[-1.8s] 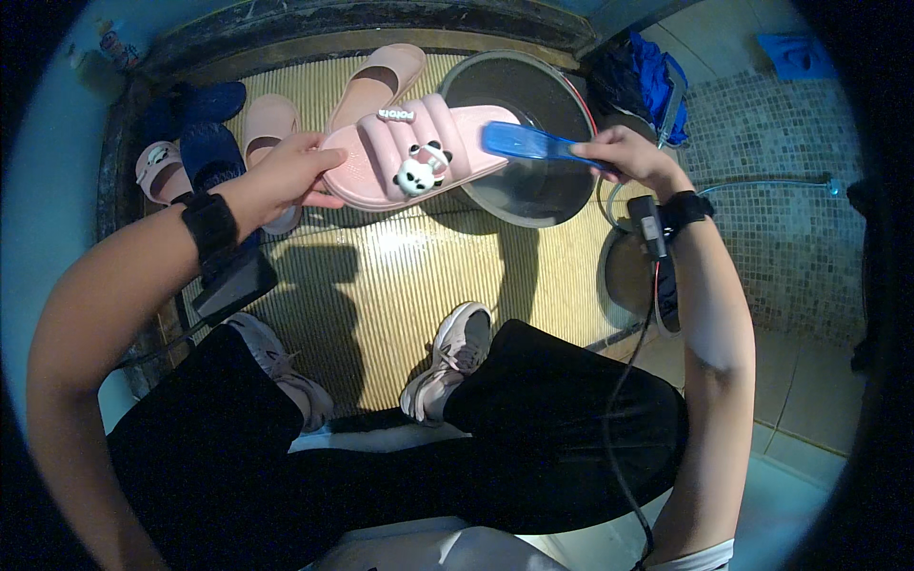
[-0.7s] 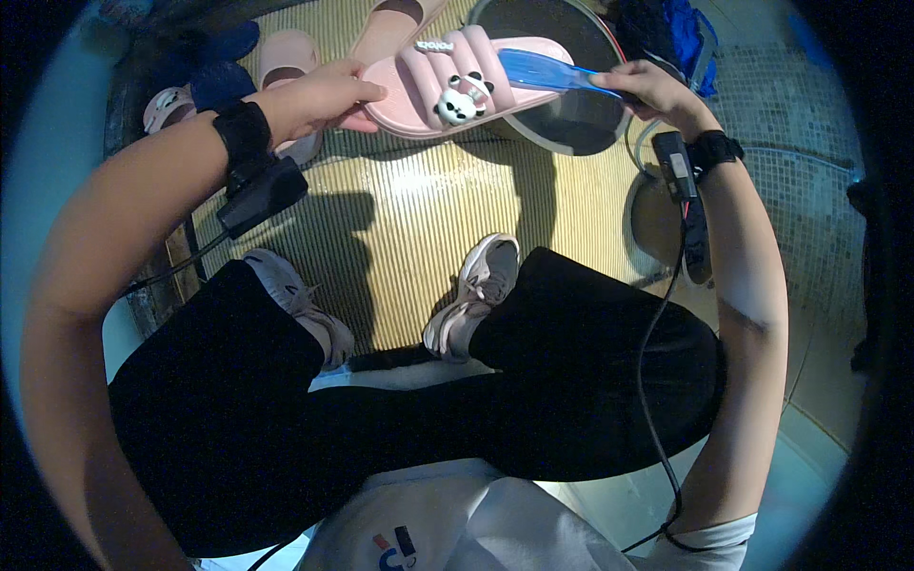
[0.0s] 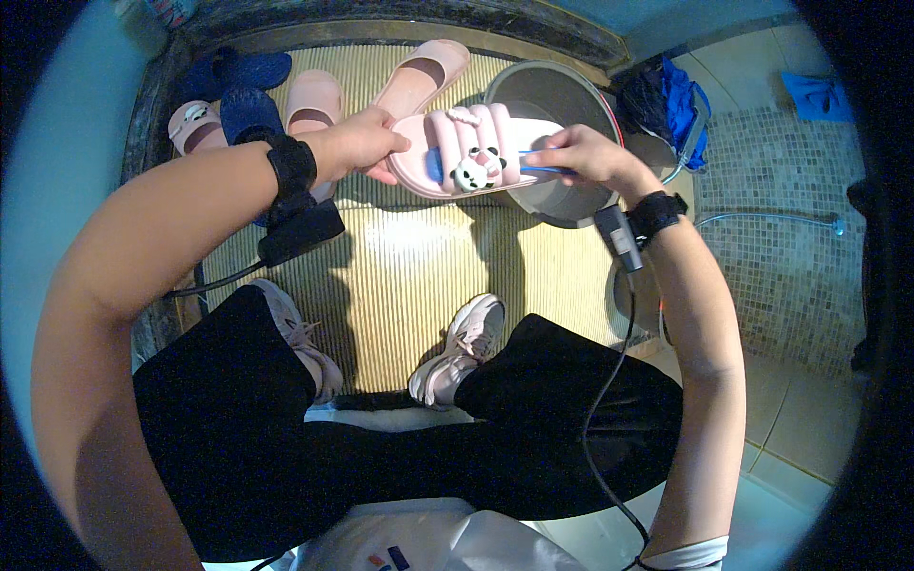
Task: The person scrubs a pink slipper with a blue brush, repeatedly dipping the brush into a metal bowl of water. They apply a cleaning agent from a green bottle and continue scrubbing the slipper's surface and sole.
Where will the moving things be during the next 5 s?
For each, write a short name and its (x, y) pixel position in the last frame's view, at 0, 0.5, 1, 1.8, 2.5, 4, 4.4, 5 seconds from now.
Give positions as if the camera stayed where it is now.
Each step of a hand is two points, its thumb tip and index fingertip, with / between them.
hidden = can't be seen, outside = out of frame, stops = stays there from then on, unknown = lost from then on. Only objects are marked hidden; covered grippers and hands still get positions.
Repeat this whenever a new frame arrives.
pink slipper with panda charm: (478, 151) (479, 152) (489, 156) (485, 152) (477, 158) (483, 146) (476, 128) (480, 132)
blue scrub brush: (507, 160) (481, 142) (566, 167) (485, 146) (494, 172) (615, 170) (608, 103) (585, 109)
left hand: (410, 145)/(404, 142) (410, 166)/(412, 144) (413, 165)/(410, 142) (420, 177)/(423, 147) (410, 167)/(405, 150) (413, 156)/(417, 120) (411, 151)/(409, 136) (423, 160)/(420, 147)
right hand: (541, 158)/(559, 174) (525, 146)/(535, 162) (581, 167)/(599, 185) (524, 147)/(537, 166) (531, 168)/(555, 184) (647, 176)/(640, 182) (634, 134)/(628, 141) (576, 138)/(583, 154)

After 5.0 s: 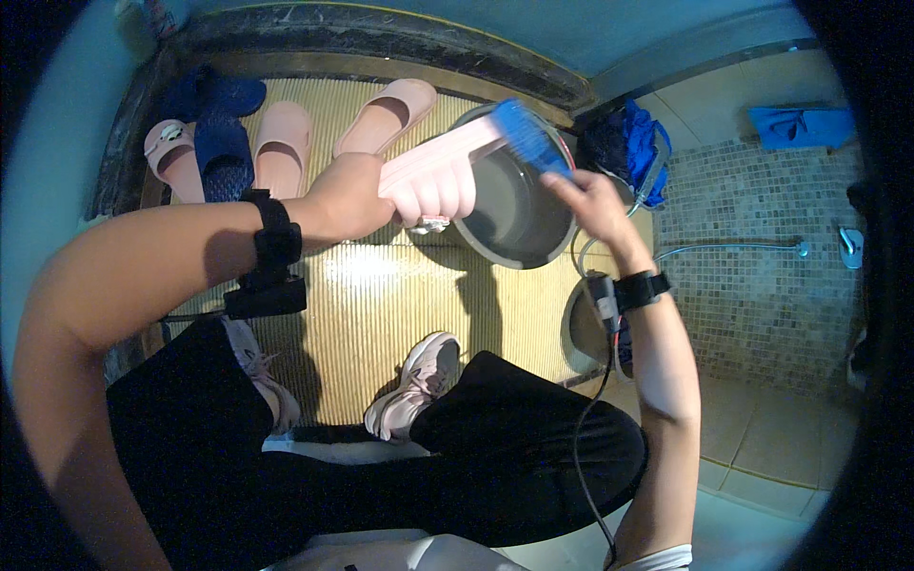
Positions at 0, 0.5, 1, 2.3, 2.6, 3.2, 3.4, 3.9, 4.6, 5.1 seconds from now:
pink slipper with panda charm: (438, 174) (434, 176) (436, 168) (435, 167) (436, 175) (438, 206) (429, 203) (432, 201) (441, 161) (434, 153)
blue scrub brush: (541, 153) (479, 183) (519, 154) (533, 151) (476, 184) (562, 145) (530, 165) (499, 193) (551, 149) (466, 206)
left hand: (381, 200)/(380, 187) (377, 202)/(374, 187) (376, 194)/(374, 181) (373, 189)/(371, 172) (374, 193)/(371, 177) (397, 200)/(393, 189) (367, 198)/(356, 174) (358, 243)/(382, 183) (371, 203)/(367, 180) (394, 216)/(386, 192)
right hand: (531, 181)/(538, 196) (512, 216)/(524, 227) (520, 193)/(526, 201) (536, 183)/(544, 198) (501, 210)/(516, 218) (563, 167)/(571, 200) (543, 191)/(552, 221) (509, 228)/(522, 242) (548, 171)/(550, 198) (483, 229)/(512, 220)

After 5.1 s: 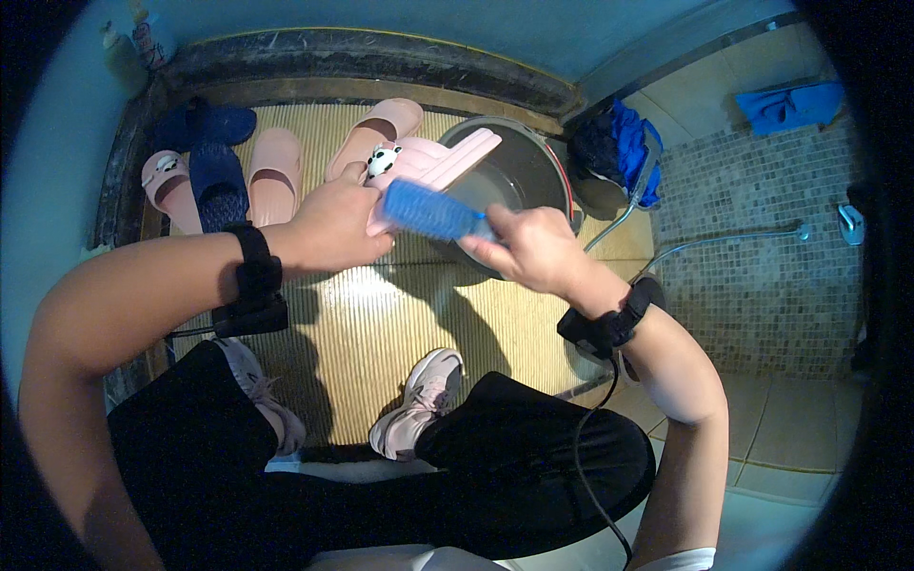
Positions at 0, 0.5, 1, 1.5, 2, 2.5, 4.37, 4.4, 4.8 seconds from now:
pink slipper with panda charm: (420, 171) (403, 176) (408, 179) (398, 184) (404, 178) (393, 169) (410, 215) stops
blue scrub brush: (454, 221) (460, 193) (434, 191) (419, 230) (416, 223) (500, 172) (452, 245) (451, 247) (455, 235)
left hand: (384, 236)/(375, 213) (362, 235)/(346, 214) (367, 234)/(351, 214) (344, 244)/(328, 224) (344, 242)/(333, 223) (352, 223)/(336, 189) (356, 227)/(355, 229) (355, 227)/(355, 229) (350, 225)/(347, 225)
right hand: (471, 243)/(502, 232) (468, 217)/(499, 231) (451, 219)/(483, 225) (442, 241)/(478, 239) (435, 245)/(474, 239) (499, 194)/(524, 212) (458, 273)/(496, 251) (460, 267)/(499, 247) (468, 252)/(506, 239)

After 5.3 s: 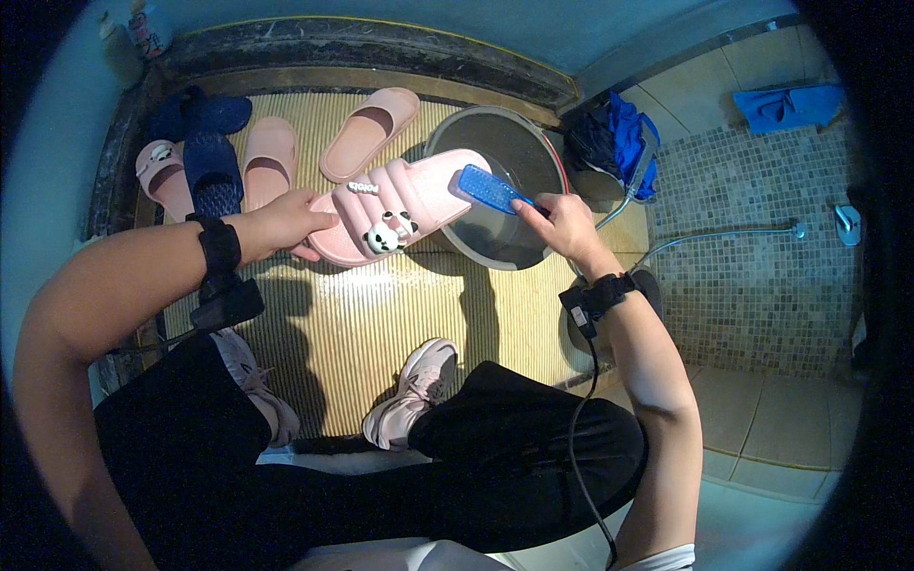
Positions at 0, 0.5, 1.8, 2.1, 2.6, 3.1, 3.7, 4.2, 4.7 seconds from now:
pink slipper with panda charm: (400, 206) (408, 196) (420, 190) (416, 174) (417, 180) (419, 188) (421, 181) (392, 172) (404, 204)
blue scrub brush: (508, 201) (522, 220) (471, 219) (528, 204) (517, 201) (530, 187) (536, 169) (554, 161) (468, 217)
left hand: (338, 218)/(331, 215) (354, 194)/(353, 180) (378, 203)/(372, 182) (367, 188)/(359, 165) (362, 200)/(355, 175) (361, 201)/(361, 171) (360, 197)/(357, 173) (344, 190)/(343, 179) (350, 208)/(350, 190)
right hand: (517, 205)/(540, 221) (542, 228)/(549, 236) (504, 227)/(535, 238) (539, 212)/(561, 228) (520, 210)/(544, 233) (529, 197)/(552, 223) (537, 183)/(552, 216) (555, 174)/(568, 210) (472, 214)/(506, 232)

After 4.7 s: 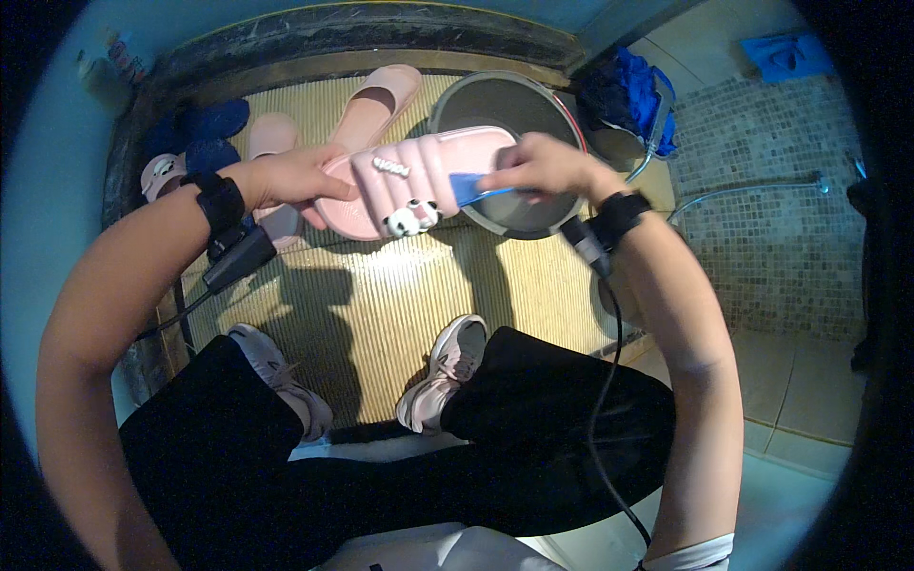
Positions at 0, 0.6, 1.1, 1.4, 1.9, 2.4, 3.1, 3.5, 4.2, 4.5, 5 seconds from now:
pink slipper with panda charm: (414, 181) (407, 169) (409, 175) (434, 171) (424, 168) (419, 164) (415, 169) (408, 166) (398, 187) stops
blue scrub brush: (483, 187) (500, 158) (509, 151) (480, 149) (468, 162) (440, 176) (501, 174) (498, 177) (462, 164) (525, 159) (545, 162)
left hand: (357, 192)/(357, 174) (347, 173)/(348, 155) (346, 191)/(351, 166) (365, 189)/(376, 145) (353, 176)/(364, 137) (357, 166)/(365, 131) (347, 170)/(353, 136) (342, 167)/(347, 135) (346, 208)/(347, 180) (344, 199)/(346, 170) (341, 195)/(342, 166)
right hand: (486, 184)/(524, 199) (516, 159)/(529, 172) (537, 145)/(552, 162) (507, 146)/(518, 160) (497, 160)/(516, 175) (481, 173)/(507, 193) (511, 176)/(535, 193) (514, 184)/(546, 202) (481, 168)/(500, 176) (551, 172)/(576, 189) (566, 167)/(590, 190)

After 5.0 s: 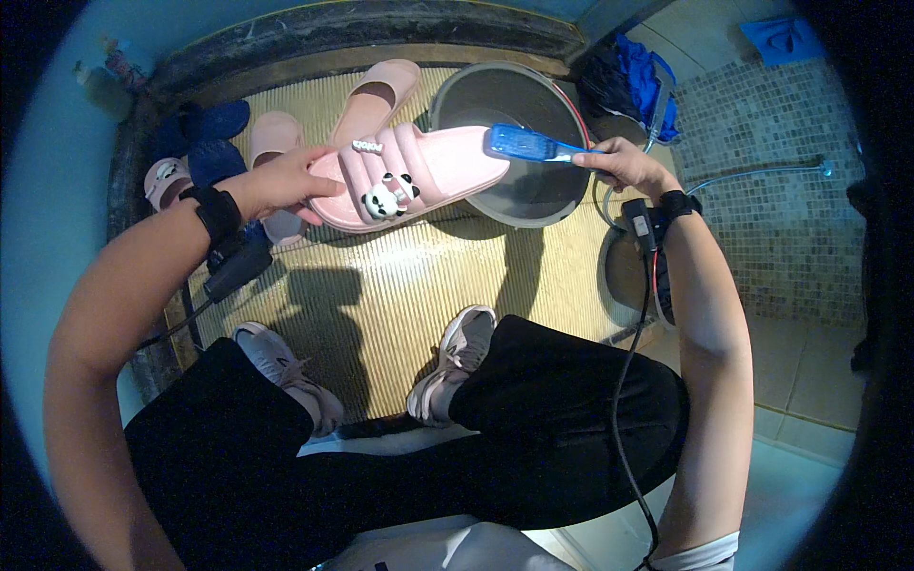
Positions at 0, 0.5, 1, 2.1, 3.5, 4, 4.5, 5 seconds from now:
pink slipper with panda charm: (403, 174) (404, 167) (417, 163) (428, 162) (449, 151) (418, 136) stops
blue scrub brush: (547, 150) (506, 149) (421, 149) (477, 166) (522, 152) (521, 95) (501, 115) (487, 110)
left hand: (344, 189)/(345, 161) (338, 173)/(344, 146) (349, 135)/(362, 135) (357, 139)/(369, 134) (388, 189)/(404, 171) (379, 206)/(366, 185) stops
right hand: (568, 154)/(593, 177) (530, 152)/(562, 168) (455, 154)/(484, 174) (491, 165)/(521, 186) (529, 170)/(531, 153) (526, 109)/(540, 121) (490, 140)/(529, 136) (480, 135)/(521, 135)

